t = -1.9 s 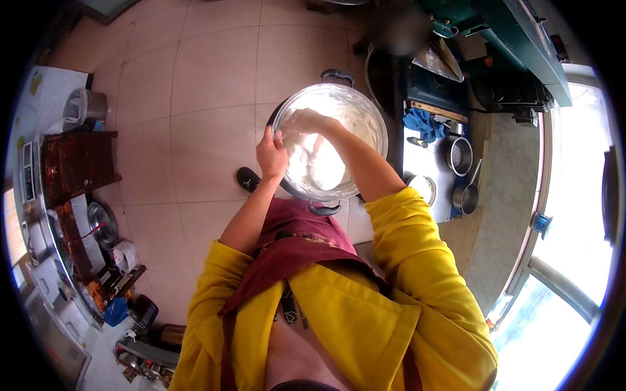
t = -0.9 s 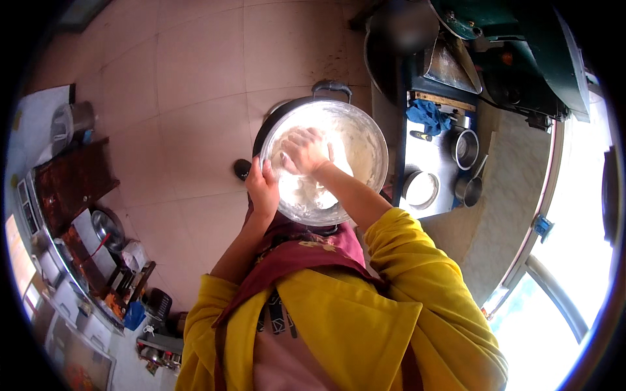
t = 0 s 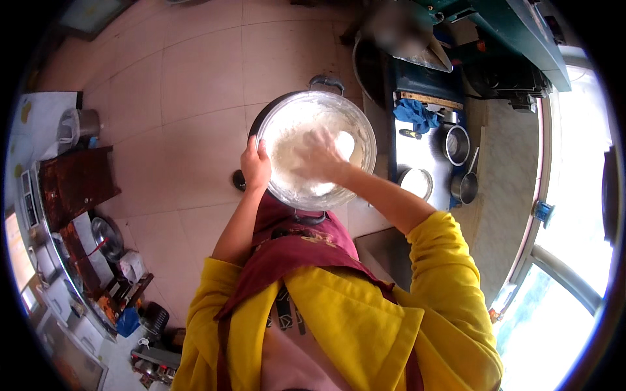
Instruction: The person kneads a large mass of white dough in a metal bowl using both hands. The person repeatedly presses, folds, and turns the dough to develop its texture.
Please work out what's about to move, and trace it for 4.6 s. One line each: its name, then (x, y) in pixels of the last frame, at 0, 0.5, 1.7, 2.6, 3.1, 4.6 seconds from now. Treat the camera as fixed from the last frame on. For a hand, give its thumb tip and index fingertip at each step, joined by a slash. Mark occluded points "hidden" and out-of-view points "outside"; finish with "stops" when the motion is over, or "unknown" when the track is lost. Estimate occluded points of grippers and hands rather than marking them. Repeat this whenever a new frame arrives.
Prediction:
white dough mass: (328, 158) (319, 160) (330, 161) (316, 152) (334, 161) (334, 157)
right hand: (294, 171)/(296, 149) (291, 175)/(290, 160) (310, 188)/(301, 173) (275, 159)/(278, 155) (311, 189)/(303, 180) (309, 191)/(302, 180)

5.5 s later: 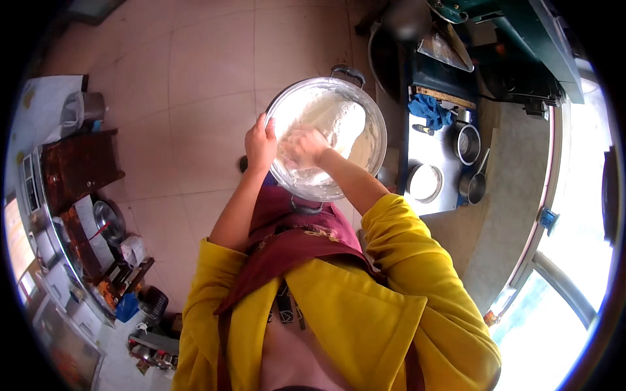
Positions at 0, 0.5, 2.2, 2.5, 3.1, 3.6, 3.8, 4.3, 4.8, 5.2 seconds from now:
white dough mass: (333, 137) (345, 146) (325, 154) (318, 164) (314, 153) (313, 143) (312, 140) (328, 167) (317, 141) (316, 131)
left hand: (273, 119)/(265, 114) (277, 120)/(268, 115) (271, 127)/(266, 117) (274, 130)/(270, 124) (274, 140)/(273, 133) (273, 134)/(269, 125) (273, 129)/(266, 120) (276, 130)/(269, 122) (276, 134)/(269, 126) (276, 127)/(270, 119)
right hand: (287, 160)/(291, 149) (306, 185)/(311, 174) (347, 140)/(347, 122) (307, 151)/(321, 146) (305, 142)/(310, 132) (314, 106)/(316, 107) (309, 102)/(312, 105) (299, 166)/(307, 150) (305, 131)/(305, 123) (303, 106)/(303, 102)

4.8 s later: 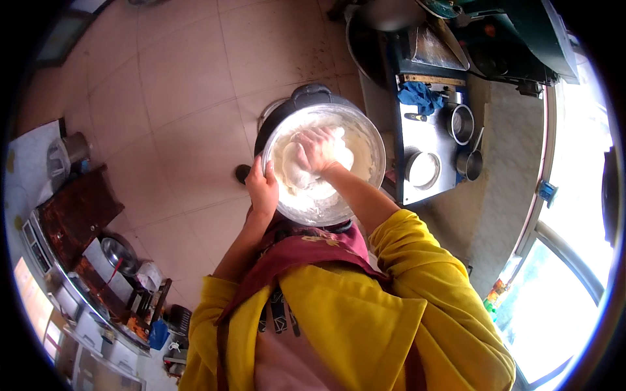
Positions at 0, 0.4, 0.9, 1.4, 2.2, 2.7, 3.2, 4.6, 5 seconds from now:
white dough mass: (313, 159) (310, 149) (337, 186) (324, 173) (319, 159) (335, 181) (320, 154) (324, 166) (316, 143)
left hand: (271, 161)/(262, 154) (269, 154)/(260, 145) (268, 150)/(258, 142) (266, 157)/(260, 154) (267, 149)/(257, 140) (269, 157)/(259, 150) (270, 159)/(265, 155) (271, 158)/(263, 151) (269, 148)/(259, 141)
right hand: (299, 151)/(298, 142) (292, 126)/(291, 121) (305, 177)/(313, 165) (305, 167)/(307, 160) (290, 144)/(295, 142) (310, 178)/(314, 177) (291, 138)/(291, 127) (291, 166)/(292, 155) (278, 138)/(282, 137)

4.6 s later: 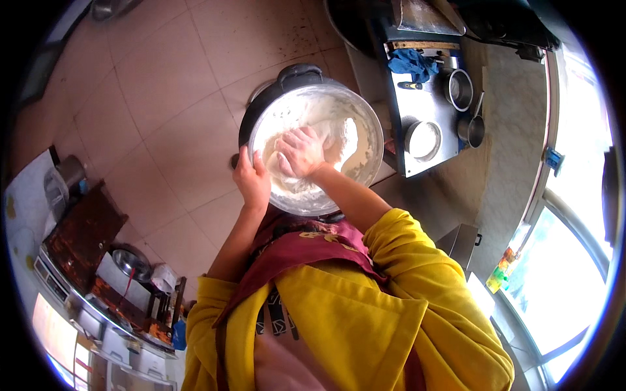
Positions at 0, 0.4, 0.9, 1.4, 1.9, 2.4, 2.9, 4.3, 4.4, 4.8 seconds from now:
white dough mass: (315, 152) (303, 128) (335, 151) (318, 142) (309, 132) (335, 153) (323, 144) (316, 177) (314, 174) (305, 147)
metal bowl with black handles: (316, 151) (311, 138) (312, 140) (311, 143) (312, 138) (313, 144) (312, 147) (314, 156) stops
left hand: (257, 151)/(248, 145) (253, 142)/(242, 136) (253, 140)/(240, 133) (253, 149)/(243, 143) (251, 139)/(240, 132) (254, 144)/(240, 137) (254, 149)/(244, 143) (258, 157)/(255, 155) (260, 158)/(255, 155) (261, 165)/(257, 158)
right hand: (280, 156)/(280, 145) (262, 129)/(267, 126) (302, 171)/(302, 158) (284, 158)/(283, 150) (268, 142)/(269, 134) (307, 168)/(304, 160) (285, 158)/(280, 146) (291, 167)/(302, 146) (292, 166)/(300, 147) (284, 127)/(291, 117)

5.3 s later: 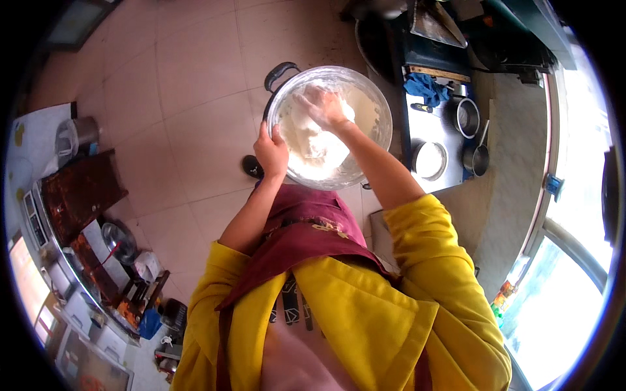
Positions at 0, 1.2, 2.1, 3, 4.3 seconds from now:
white dough mass: (322, 132) (319, 115) (331, 142) (323, 141) (319, 127)
left hand: (278, 126)/(271, 121) (275, 130)/(268, 126) (273, 143)/(267, 141) (269, 138)/(261, 132) (269, 135)/(263, 131)
right hand: (300, 96)/(310, 96) (291, 100)/(295, 97) (303, 147)/(304, 134) (293, 133)/(300, 127) (288, 99)/(294, 103)

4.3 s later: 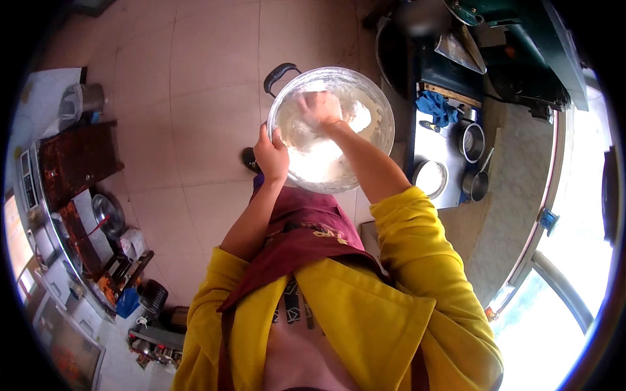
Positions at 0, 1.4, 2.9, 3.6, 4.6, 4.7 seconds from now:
white dough mass: (327, 129) (340, 105) stops
right hand: (301, 97)/(305, 101) (334, 154)/(352, 141) (335, 133)/(336, 133) (353, 140)/(353, 133) (339, 159)/(335, 149) (345, 156)/(342, 144)

